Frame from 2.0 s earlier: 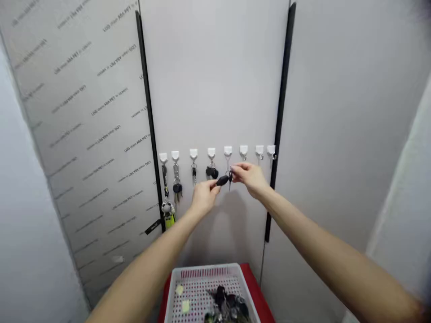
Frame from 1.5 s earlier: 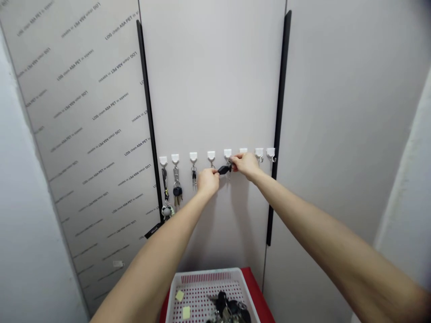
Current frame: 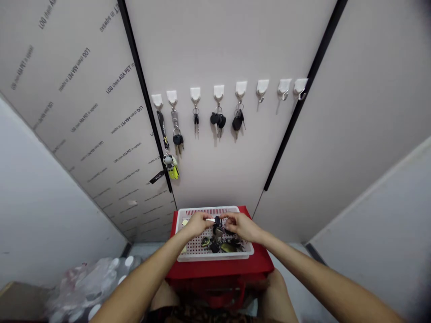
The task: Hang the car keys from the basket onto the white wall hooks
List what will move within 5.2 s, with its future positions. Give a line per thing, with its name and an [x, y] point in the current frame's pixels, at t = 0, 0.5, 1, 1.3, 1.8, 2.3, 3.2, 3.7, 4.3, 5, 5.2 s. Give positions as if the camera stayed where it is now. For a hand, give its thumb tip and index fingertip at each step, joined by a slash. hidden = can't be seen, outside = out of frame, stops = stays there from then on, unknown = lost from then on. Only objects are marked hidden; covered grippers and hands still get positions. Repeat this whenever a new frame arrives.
bunch of black and silver keys: [218, 222] [219, 207] [221, 196] [233, 183] [259, 112] [257, 115] stops
keyring with brass fob: [226, 247] [226, 247] [226, 247] [226, 247] [226, 247] [226, 247] [219, 244] [219, 235] [266, 149] [271, 125] [272, 128]
left hand: [214, 223]/[216, 225] [216, 204]/[217, 206] [219, 191]/[220, 192] [225, 178]/[226, 178] [263, 126]/[261, 110] [233, 188]/[231, 179] [212, 237]/[216, 236] [215, 218]/[222, 211] [264, 158]/[268, 143] [255, 152]/[257, 139] [232, 182]/[235, 173]
right hand: [227, 228]/[218, 221] [223, 217]/[216, 209] [225, 198]/[220, 199] [240, 177]/[239, 181] [269, 95]/[265, 99] [272, 121]/[269, 115] [222, 238]/[221, 236] [222, 222]/[218, 227] [276, 126]/[273, 128] [286, 101]/[284, 104] unknown

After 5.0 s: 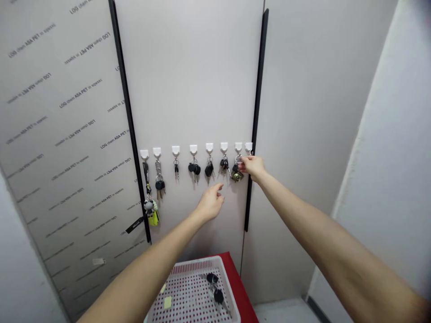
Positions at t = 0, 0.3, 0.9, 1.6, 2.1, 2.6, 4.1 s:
lanyard keychain with neon tag and charm: [150, 206] [150, 206] [150, 206] [150, 206] [150, 206] [150, 206] [146, 174]
keyring with two black keys: [215, 288] [215, 288] [208, 287] [212, 260] [243, 186] [250, 161] [248, 167]
left hand: [222, 197]/[223, 185] [208, 226]/[211, 215] [201, 290]/[206, 276] [205, 254]/[210, 254] [238, 199]/[238, 187] [232, 204]/[233, 196] [160, 193]/[141, 176]

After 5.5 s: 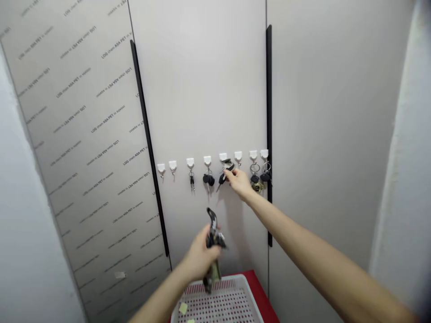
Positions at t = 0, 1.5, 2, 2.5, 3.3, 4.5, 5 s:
lanyard keychain with neon tag and charm: [213, 249] [190, 311] stops
small pair of black keys: [192, 180] hidden hidden hidden [211, 175] hidden hidden
bunch of wide black-headed keys: [209, 179] [209, 179] [209, 179] [209, 179] [214, 176] [231, 308] hidden
keyring with brass fob: [256, 182] [256, 182] [244, 178] [260, 185] [260, 178] [258, 229] [236, 302]

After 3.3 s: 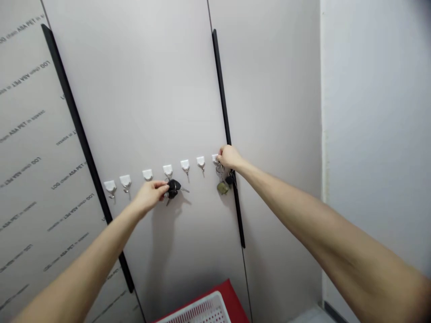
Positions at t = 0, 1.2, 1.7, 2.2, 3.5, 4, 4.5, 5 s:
bunch of wide black-headed keys: [175, 188] outside hidden hidden hidden hidden hidden hidden
keyring with brass fob: [222, 183] [218, 244] outside outside outside hidden hidden hidden
keyring with two black keys: [231, 179] [231, 179] [231, 179] [236, 159] hidden hidden hidden hidden
left hand: [171, 187]/[172, 187] outside unknown
right hand: [218, 158]/[218, 159] [212, 205]/[214, 207] [214, 227]/[210, 224] [230, 161]/[228, 161] [173, 226]/[175, 259] outside outside [138, 288]/[143, 274]

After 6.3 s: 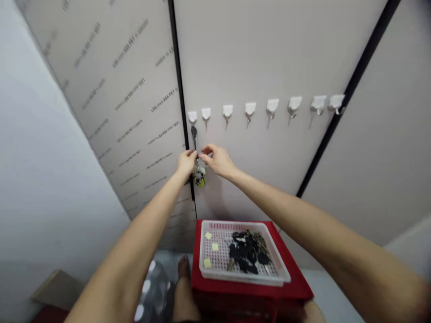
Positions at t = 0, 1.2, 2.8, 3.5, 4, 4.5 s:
black key with silver clip: hidden [228, 222] [211, 149] stops
bunch of black and silver keys: hidden hidden hidden [240, 239] [229, 223] [228, 218]
right hand: [202, 160]/[202, 158] [235, 228]/[227, 222] [221, 158]/[217, 153] [254, 240]/[249, 239] [237, 225]/[229, 217] [230, 211]/[228, 213]

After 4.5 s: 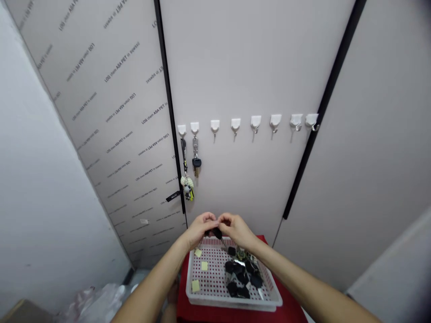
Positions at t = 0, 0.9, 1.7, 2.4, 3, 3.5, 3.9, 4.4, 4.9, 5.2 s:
small pair of black keys: hidden hidden hidden [223, 240] [232, 200] [235, 140] [235, 145] stops
bunch of black and silver keys: [216, 231] [212, 142] [214, 149] stops
left hand: [218, 221]/[216, 221] [213, 147]/[215, 140] [234, 280]/[233, 261] [226, 245]/[229, 236] [223, 202]/[225, 195] [236, 156]/[235, 145] [234, 192]/[235, 180] [238, 287]/[239, 269] [231, 288]/[232, 285] [223, 293]/[231, 290]
right hand: [217, 224]/[215, 227] [217, 133]/[216, 134] [242, 273]/[234, 261] [230, 244]/[225, 238] [237, 194]/[235, 197] [239, 134]/[240, 137] [242, 152]/[240, 151] [249, 288]/[239, 274] [242, 263]/[237, 263] [242, 273]/[238, 271]

